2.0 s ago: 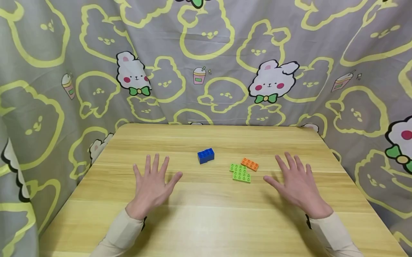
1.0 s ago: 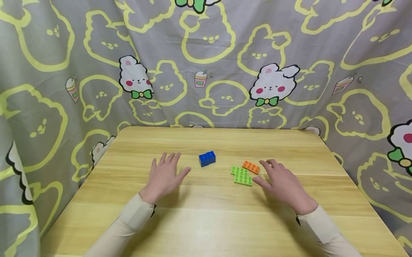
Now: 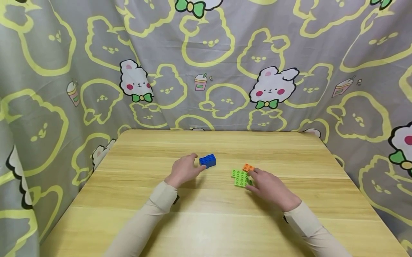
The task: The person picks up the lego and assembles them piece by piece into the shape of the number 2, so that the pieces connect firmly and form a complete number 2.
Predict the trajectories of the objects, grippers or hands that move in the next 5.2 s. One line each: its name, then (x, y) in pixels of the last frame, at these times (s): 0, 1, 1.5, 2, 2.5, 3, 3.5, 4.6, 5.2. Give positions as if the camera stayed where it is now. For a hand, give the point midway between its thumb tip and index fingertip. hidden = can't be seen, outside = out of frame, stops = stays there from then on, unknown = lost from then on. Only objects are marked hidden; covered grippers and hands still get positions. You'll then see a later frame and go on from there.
blue square lego brick: (204, 162) (205, 162) (204, 165) (204, 167) (203, 166) (207, 168) (215, 172) (226, 179) (228, 184)
lime green lego plate: (243, 183) (243, 183) (242, 184) (240, 185) (240, 186) (238, 186) (236, 188) (233, 188) (233, 190)
left hand: (201, 163) (203, 163) (203, 165) (202, 167) (202, 166) (207, 169) (213, 172) (225, 179) (228, 184)
right hand: (248, 183) (247, 187) (246, 187) (244, 188) (243, 188) (243, 189) (241, 189) (239, 191) (238, 192)

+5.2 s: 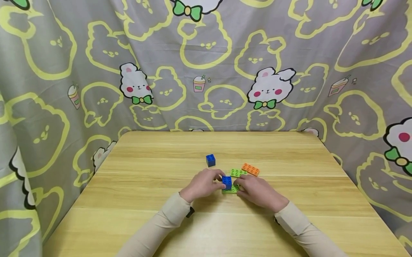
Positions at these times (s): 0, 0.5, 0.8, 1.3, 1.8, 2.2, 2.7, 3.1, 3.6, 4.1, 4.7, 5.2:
right hand: (236, 191) (236, 191) (236, 192) (236, 191) (236, 192) (234, 189) (229, 185) stops

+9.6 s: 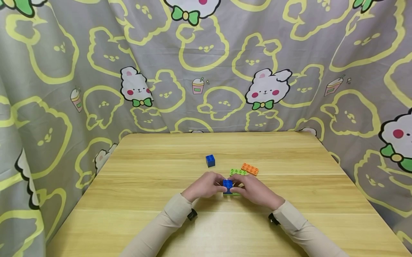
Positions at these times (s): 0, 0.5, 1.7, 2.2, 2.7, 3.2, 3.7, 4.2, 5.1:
right hand: (229, 187) (229, 187) (228, 187) (229, 187) (228, 188) (236, 175) (246, 156) (242, 163) (240, 171)

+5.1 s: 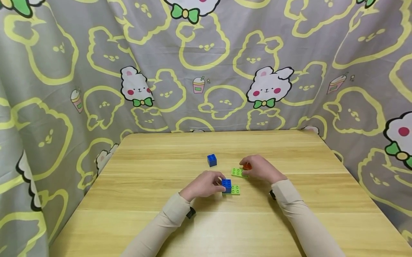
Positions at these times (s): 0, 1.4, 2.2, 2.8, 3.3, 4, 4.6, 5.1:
lime green lego plate: (239, 172) (238, 171) (238, 169) (236, 168) (234, 169) (231, 172) (229, 176) (229, 176)
left hand: (227, 187) (226, 186) (225, 184) (225, 184) (225, 178) (225, 177) (226, 181) (226, 182)
right hand: (242, 170) (238, 173) (236, 171) (234, 171) (232, 171) (230, 175) (228, 179) (229, 181)

